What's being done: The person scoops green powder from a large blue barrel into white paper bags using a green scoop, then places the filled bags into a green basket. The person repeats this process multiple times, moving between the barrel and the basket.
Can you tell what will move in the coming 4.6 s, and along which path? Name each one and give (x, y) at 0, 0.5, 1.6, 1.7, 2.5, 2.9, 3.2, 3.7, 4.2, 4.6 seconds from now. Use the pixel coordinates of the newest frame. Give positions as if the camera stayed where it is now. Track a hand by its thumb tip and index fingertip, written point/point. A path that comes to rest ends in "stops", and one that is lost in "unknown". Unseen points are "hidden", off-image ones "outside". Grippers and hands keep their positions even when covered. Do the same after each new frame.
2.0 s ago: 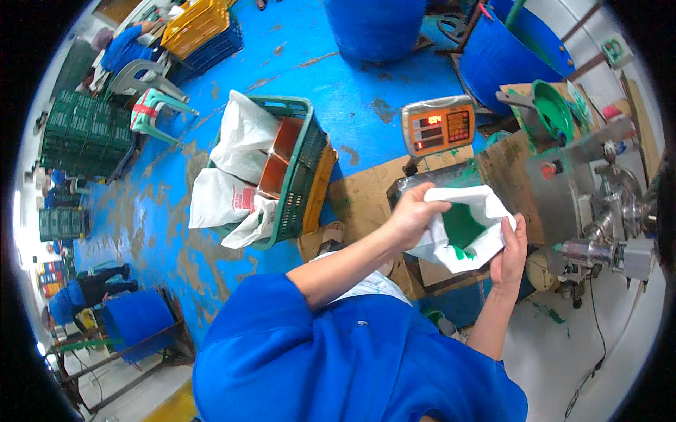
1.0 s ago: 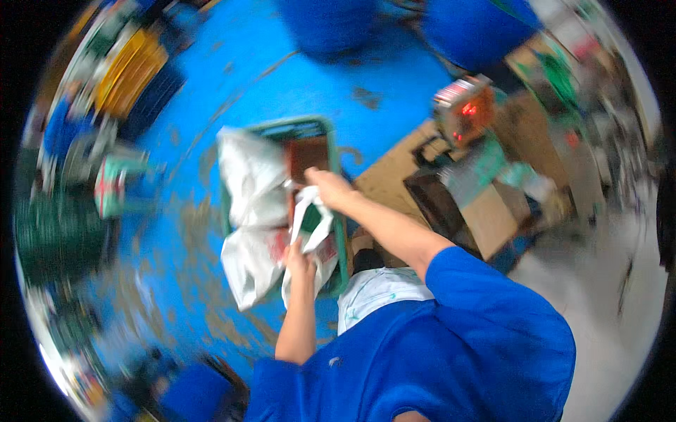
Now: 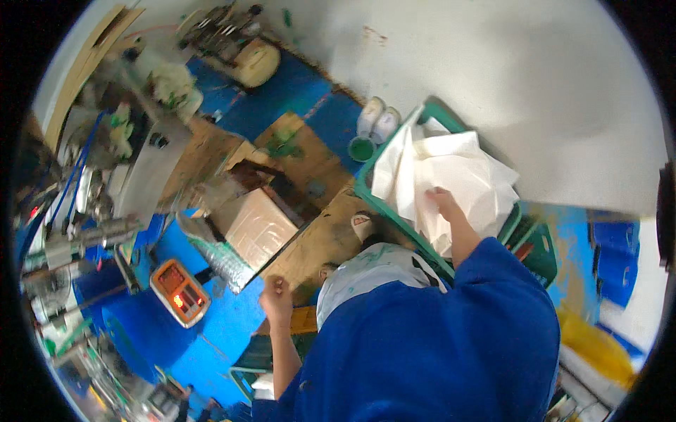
white paper bag: (465, 185) (288, 245) (203, 213) (193, 210) (214, 218) stops
green scoop with black handle: (124, 256) (124, 256) (124, 256) (124, 256) (124, 256) (124, 256) (124, 256) (124, 256) (99, 261) (102, 262)
left hand: (283, 282)/(280, 280) (251, 264)/(261, 254) (223, 216)/(218, 200) (217, 230)/(211, 221) (256, 255)/(254, 252) (292, 256)/(291, 252) (303, 276)/(300, 274) (146, 270)/(134, 271) (99, 262)/(94, 260) (98, 269)/(100, 269)
right hand: (427, 193)/(430, 191) (257, 255)/(265, 257) (214, 184)/(220, 188) (207, 181)/(212, 187) (414, 124)/(423, 125) (466, 117)/(470, 115) (457, 151)/(454, 153) (406, 155)/(410, 138) (385, 189)/(390, 172) (371, 197)/(372, 178)

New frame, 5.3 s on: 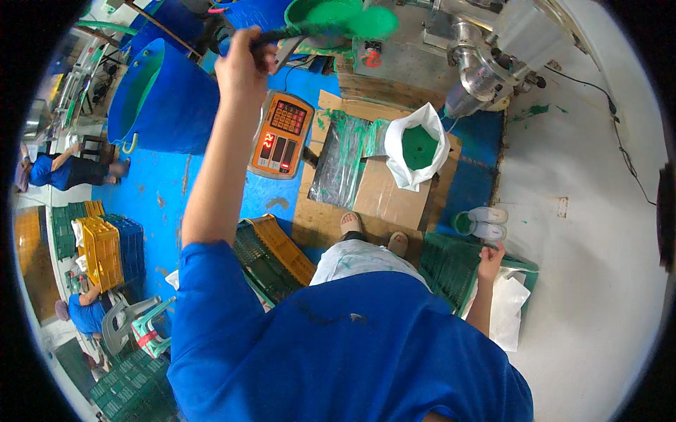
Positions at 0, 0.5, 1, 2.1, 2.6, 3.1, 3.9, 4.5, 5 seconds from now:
white paper bag: (416, 148) (416, 148) (416, 148) (416, 148) (418, 149) (407, 192) (220, 289) (213, 257) (210, 259)
white paper bag: hidden hidden hidden hidden hidden hidden hidden (500, 302) (520, 282)
green scoop with black handle: (333, 27) (418, 160) (401, 159) (310, 21) (321, 31) stops
left hand: (254, 30)/(261, 37) (423, 171)/(418, 164) (375, 170)/(374, 175) (304, 32)/(297, 22) (407, 170)/(406, 164) (387, 198)/(385, 196) (235, 309)/(231, 311) (209, 259)/(204, 258) (388, 212)/(387, 210)
right hand: (484, 248)/(497, 241) (502, 250)/(512, 242) (502, 249)/(511, 239) (465, 170)/(467, 166) (441, 122)/(443, 121) (425, 155)/(432, 158) (208, 285)/(200, 279) (274, 198)/(278, 189) (502, 274)/(497, 270)

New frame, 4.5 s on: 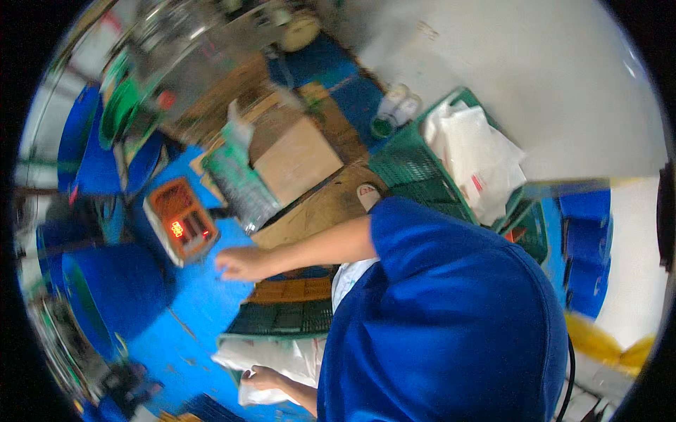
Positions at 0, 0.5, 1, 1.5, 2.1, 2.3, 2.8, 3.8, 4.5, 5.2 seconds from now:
white paper bag: (296, 359) (296, 359) (296, 359) (296, 359) (296, 359) (296, 359) (296, 359) (347, 398) outside outside
white paper bag: (254, 364) (253, 368) (253, 371) (253, 371) (253, 371) (253, 371) (253, 371) (306, 387) outside outside
white paper bag: (470, 148) (470, 118) (316, 147) (259, 115) (257, 115) (262, 124) (285, 143) stops
green crate with dividers: (272, 353) (272, 353) (272, 353) (272, 353) (272, 353) (272, 353) (272, 353) (341, 400) outside outside
left hand: (249, 369)/(246, 372) (310, 193)/(307, 193) (273, 162)/(282, 162) (218, 130)/(212, 136) (293, 143)/(290, 142) (316, 221)/(311, 223) (335, 332)/(340, 316) (388, 366)/(386, 361) outside/(369, 418) outside
right hand: (225, 279)/(221, 271) (451, 131)/(445, 133) (285, 139)/(294, 152) (276, 91)/(288, 96) (280, 84)/(276, 99) (288, 81)/(280, 99) (346, 121)/(350, 133) (279, 376)/(276, 371) outside/(317, 419) outside

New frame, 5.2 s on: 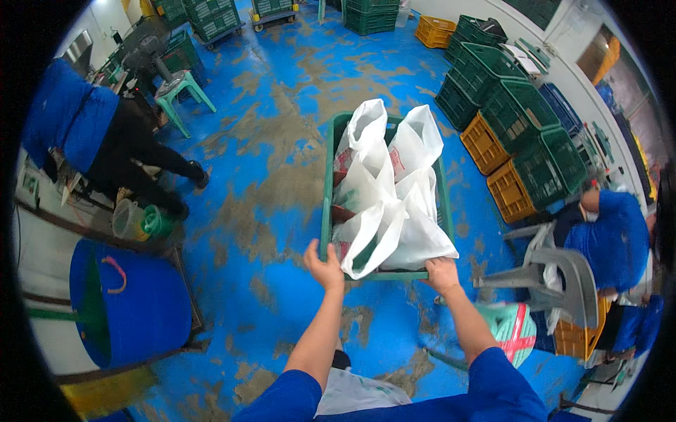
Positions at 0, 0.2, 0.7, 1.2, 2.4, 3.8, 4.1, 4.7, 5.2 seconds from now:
white paper bag: (367, 179) (363, 111) (363, 32) outside hidden hidden hidden hidden hidden
white paper bag: (372, 238) (361, 161) (350, 53) (381, 1) hidden hidden hidden hidden hidden
green crate with dividers: (388, 197) (376, 117) (366, 35) outside hidden hidden hidden hidden hidden
left hand: (329, 249)/(316, 243) (328, 180)/(312, 186) (330, 64)/(319, 66) (329, 43)/(324, 45) (322, 377)/(334, 374) outside outside outside outside
right hand: (421, 280)/(429, 269) (404, 214)/(410, 206) (375, 92)/(381, 87) (367, 37)/(376, 32) (237, 217)/(237, 212) outside outside outside outside

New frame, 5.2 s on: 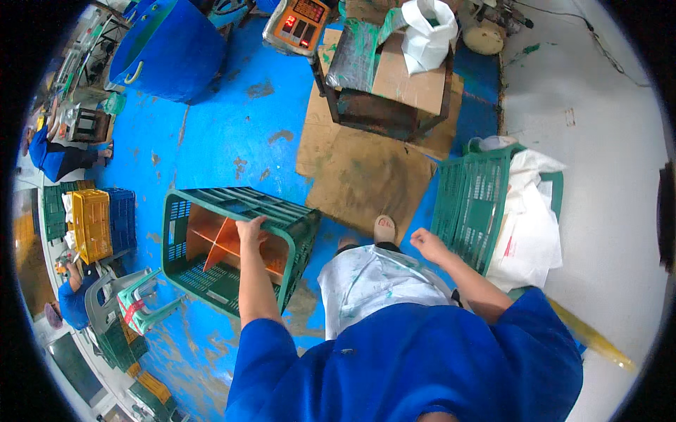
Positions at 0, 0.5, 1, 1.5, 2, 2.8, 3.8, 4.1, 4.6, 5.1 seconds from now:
green scoop with black handle: hidden hidden hidden hidden outside outside outside (424, 6) outside outside
green crate with dividers: (232, 251) (227, 247) (223, 247) (233, 231) (237, 225) (198, 186) stops
left hand: (263, 218)/(250, 215) (263, 221)/(254, 230) (261, 213)/(250, 221) (301, 237)/(280, 234) (297, 269)/(281, 260) outside outside (427, 6)/(421, 7) outside outside
right hand: (410, 241)/(413, 238) (435, 232)/(437, 229) (479, 273)/(480, 270) (452, 204)/(453, 201) (441, 154)/(443, 152) (468, 127)/(472, 131) (478, 130)/(481, 132) (489, 146)/(492, 147) (491, 136)/(492, 138) (482, 84)/(481, 91)

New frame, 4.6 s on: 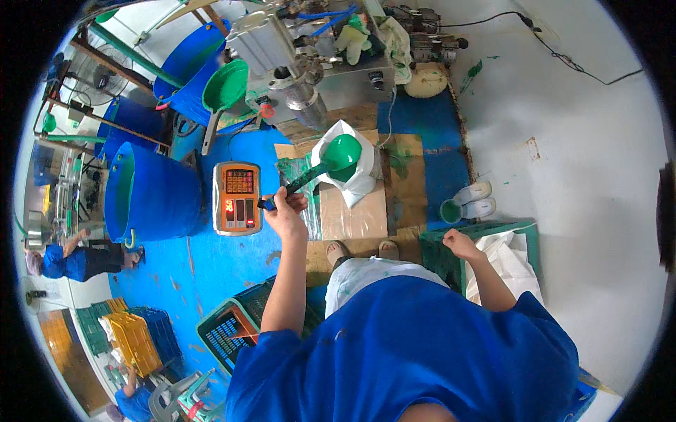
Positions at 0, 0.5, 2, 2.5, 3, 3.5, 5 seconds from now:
white paper bag: (344, 161) (344, 161) (265, 398) (283, 405) (262, 379) hidden hidden
white paper bag: hidden hidden hidden hidden (491, 320) (518, 288) (343, 151)
green scoop with black handle: (317, 171) (200, 115) (183, 350) hidden hidden hidden hidden
left hand: (280, 189)/(281, 191) (176, 139)/(177, 143) outside/(259, 417) (293, 416)/outside (247, 399)/(241, 402) (309, 280)/(306, 276) (312, 153)/(310, 164)
right hand: (444, 241)/(448, 237) (421, 198)/(423, 202) (252, 388)/(247, 382) (272, 399)/(262, 393) (268, 336)/(271, 332) (487, 289)/(497, 289) (372, 137)/(378, 151)

